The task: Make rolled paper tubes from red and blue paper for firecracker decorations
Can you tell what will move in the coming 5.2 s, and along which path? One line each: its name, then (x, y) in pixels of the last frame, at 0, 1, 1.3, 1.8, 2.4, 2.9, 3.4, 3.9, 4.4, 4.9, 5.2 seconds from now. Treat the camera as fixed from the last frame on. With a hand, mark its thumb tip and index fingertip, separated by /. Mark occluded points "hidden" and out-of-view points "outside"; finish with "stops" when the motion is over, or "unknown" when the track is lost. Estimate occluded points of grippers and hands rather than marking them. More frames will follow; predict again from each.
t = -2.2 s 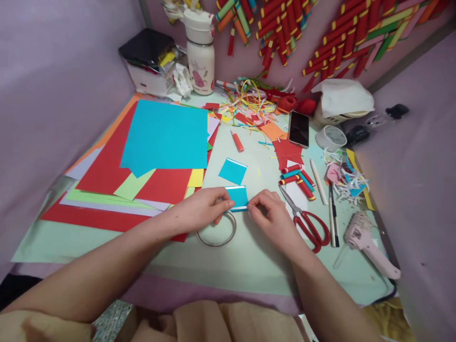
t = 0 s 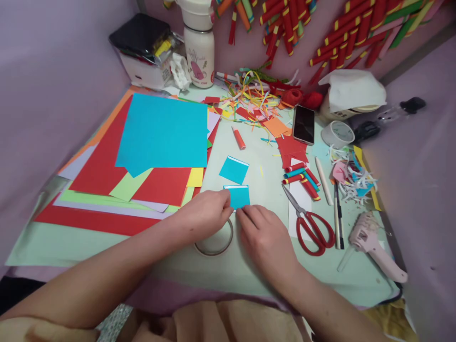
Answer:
thin white tape roll: (214, 237) (208, 235) (207, 235) (207, 234) (207, 233) (208, 235) (208, 234) (207, 234) (208, 234) (206, 232) (204, 226)
small blue paper square: (238, 198) (237, 197) (237, 197) (238, 199) (238, 199) (237, 199) (237, 198) (236, 196) (236, 196) (235, 198) (248, 198)
red-handled scissors: (305, 219) (305, 219) (305, 219) (306, 219) (280, 235) (264, 234) (262, 232) (262, 232) (261, 231) (261, 233) (278, 232)
right hand: (246, 223)/(236, 214) (244, 230)/(231, 211) (244, 230)/(229, 211) (310, 233)/(310, 222) (289, 255)/(288, 237) (270, 248)/(271, 231) (267, 245)/(268, 230) (268, 245)/(268, 231) (267, 243)/(267, 231) (270, 242)/(269, 230) (291, 245)/(289, 229)

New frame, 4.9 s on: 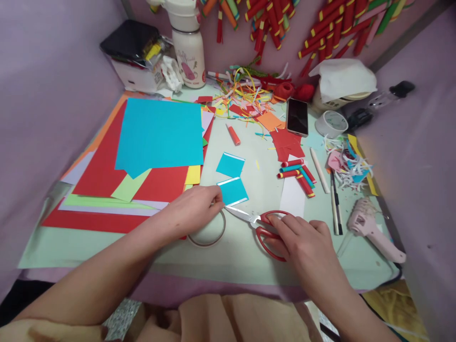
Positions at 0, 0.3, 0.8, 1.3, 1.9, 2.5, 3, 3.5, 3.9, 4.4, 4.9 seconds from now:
thin white tape roll: (206, 226) (203, 220) (211, 240) (210, 228) (211, 221) (210, 218) (211, 211) (213, 216) (216, 218) (211, 212) (210, 212)
small blue paper square: (232, 192) (244, 191) (243, 201) (242, 202) (241, 201) (239, 202) (239, 194) (237, 200) stops
red-handled scissors: (259, 223) (276, 221) (274, 237) (300, 209) stops
left hand: (222, 201)/(218, 208) (222, 200)/(218, 205) (236, 221)/(241, 207) (233, 205)/(235, 196) (231, 198)/(234, 189) (230, 196)/(233, 188) (227, 186)/(229, 180) (229, 197)/(226, 200) (232, 199)/(230, 201) (232, 187)/(221, 197) (227, 187)/(219, 194)
right hand: (268, 232)/(267, 220) (289, 232)/(287, 218) (288, 245)/(280, 231) (300, 224)/(298, 209) (244, 234)/(240, 217) (251, 203)/(256, 202) (244, 205)/(241, 195) (241, 194)/(236, 194) (236, 197)/(238, 206) (247, 183)/(248, 190) (243, 184)/(245, 190)

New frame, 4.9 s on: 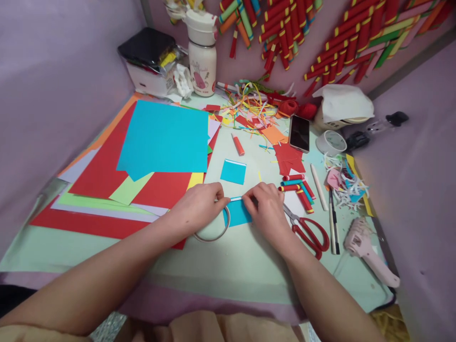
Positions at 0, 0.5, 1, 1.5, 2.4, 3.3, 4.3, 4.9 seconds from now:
red-handled scissors: (300, 224) (300, 224) (300, 224) (300, 224) (300, 224) (298, 224) (258, 222) (254, 222)
left hand: (230, 197)/(221, 203) (228, 197)/(220, 201) (227, 198)/(219, 201) (227, 197)/(220, 200) (221, 197)/(217, 202) stops
right hand: (246, 195)/(246, 202) (246, 195)/(247, 201) (245, 196)/(248, 201) (255, 196)/(251, 193) (242, 216)/(229, 201) (306, 237)/(305, 226) (261, 233)/(261, 219) (258, 230)/(256, 218)

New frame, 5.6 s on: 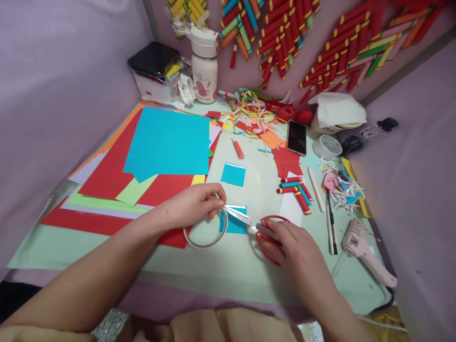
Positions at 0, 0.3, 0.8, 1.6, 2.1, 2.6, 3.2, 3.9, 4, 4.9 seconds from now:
thin white tape roll: (206, 225) (203, 211) (177, 172) (159, 153) (147, 163) stops
small blue paper square: (234, 220) (234, 220) (234, 220) (234, 220) (234, 220) (232, 220) (235, 218) (237, 214) (238, 212) (242, 204)
red-handled scissors: (258, 229) (284, 231) (294, 233) (271, 184) (261, 173) (265, 175) stops
left hand: (226, 201)/(223, 207) (220, 186)/(220, 191) (185, 145)/(180, 150) (189, 161)/(188, 146) (233, 203)/(227, 192) (232, 215)/(232, 203) (236, 206)/(232, 204) (233, 201)/(233, 186) (229, 196)/(232, 183) (242, 209)/(233, 195)
right hand: (265, 238)/(263, 226) (287, 242)/(287, 230) (296, 244)/(298, 231) (272, 191)/(275, 190) (257, 184)/(259, 177) (242, 215)/(242, 208) (242, 209)/(241, 210) (253, 202)/(247, 205) (257, 198)/(250, 200) (260, 202)/(257, 201)

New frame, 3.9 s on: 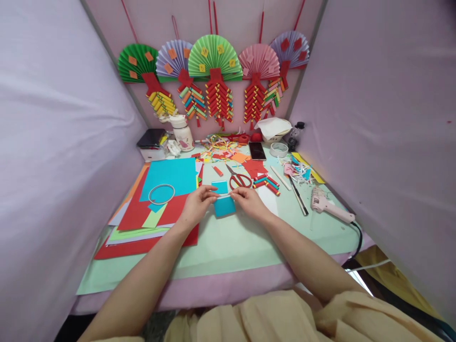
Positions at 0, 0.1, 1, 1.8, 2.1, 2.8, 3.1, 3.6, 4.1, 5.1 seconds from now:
small blue paper square: (224, 206) (225, 204) (223, 196) (221, 205) (224, 199) (225, 216) (223, 218) stops
left hand: (218, 197)/(217, 190) (215, 195)/(215, 188) (223, 197)/(218, 194) (219, 194)/(218, 184) (213, 188)/(214, 184) (224, 204)/(227, 207) stops
right hand: (231, 195)/(230, 199) (233, 191)/(231, 195) (232, 190)/(234, 193) (229, 195)/(231, 199) (233, 190)/(233, 194) (227, 201)/(224, 203) (227, 203)/(224, 203) stops

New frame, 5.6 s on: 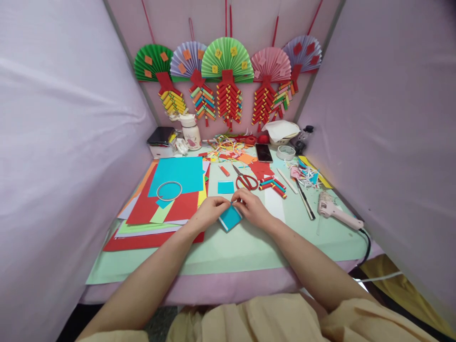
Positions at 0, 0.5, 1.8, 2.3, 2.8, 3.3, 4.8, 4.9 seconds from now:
small blue paper square: (231, 218) (229, 214) (229, 204) (229, 206) (225, 204) (225, 201) (231, 204) (232, 204)
left hand: (231, 203)/(234, 208) (228, 201)/(230, 205) (225, 196)/(225, 199) (224, 198)/(224, 201) (220, 196)/(220, 199) (221, 196)/(220, 197) (230, 200)/(229, 200) (230, 200)/(229, 200)
right hand: (235, 203)/(234, 204) (237, 202)/(236, 205) (306, 158)/(305, 159) (243, 151)/(247, 152) (237, 154)/(242, 154) (244, 169)/(245, 170) (234, 200)/(234, 203) (234, 199)/(234, 203)

